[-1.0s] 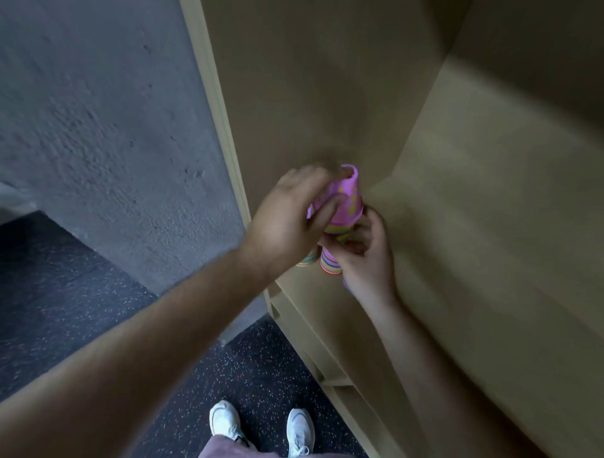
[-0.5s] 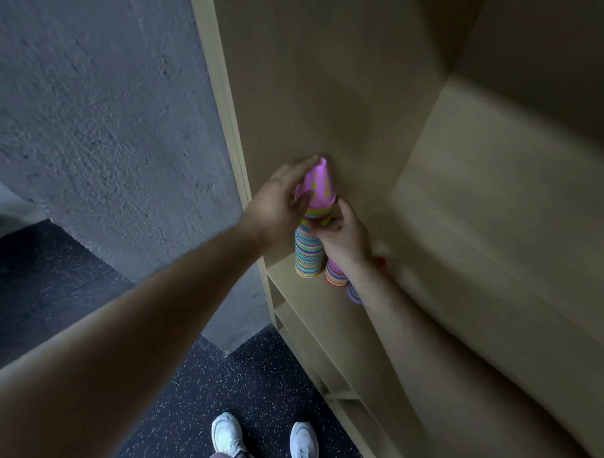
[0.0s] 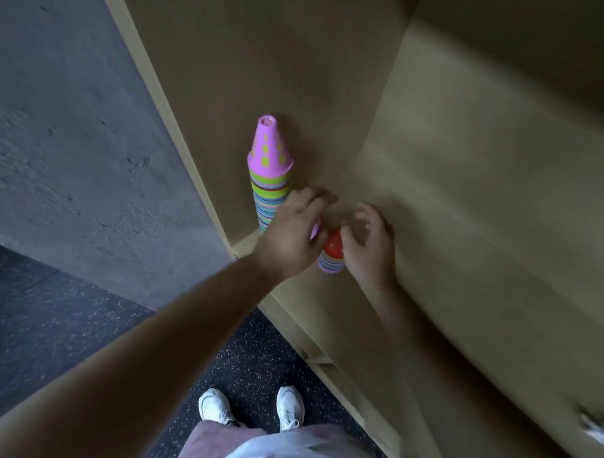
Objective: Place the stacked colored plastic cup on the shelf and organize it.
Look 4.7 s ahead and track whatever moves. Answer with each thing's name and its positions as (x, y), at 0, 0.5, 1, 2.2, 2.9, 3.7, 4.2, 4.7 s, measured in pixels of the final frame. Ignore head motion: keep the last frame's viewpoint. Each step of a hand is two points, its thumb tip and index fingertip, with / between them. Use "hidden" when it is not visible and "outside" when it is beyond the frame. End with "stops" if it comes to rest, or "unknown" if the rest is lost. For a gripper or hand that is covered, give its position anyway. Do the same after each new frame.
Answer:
red-topped cone stack: (332, 251) (346, 250) (329, 262) (269, 89) (272, 126) stops
pink-topped cone stack with red and orange rims: (315, 230) (315, 230) (315, 230) (315, 230) (319, 240) (307, 246) (318, 238) outside
left hand: (324, 225)/(328, 199) (344, 255)/(342, 236) (326, 256)/(322, 245) (262, 115)/(260, 37) (319, 253)/(315, 216) (297, 255)/(300, 238) (307, 241)/(302, 217) outside
right hand: (346, 225)/(357, 206) (337, 269)/(355, 245) (327, 290)/(345, 258) (253, 146)/(279, 127) (325, 258)/(341, 225) (312, 275)/(326, 242) (327, 263)/(340, 222) (296, 78)/(338, 2)

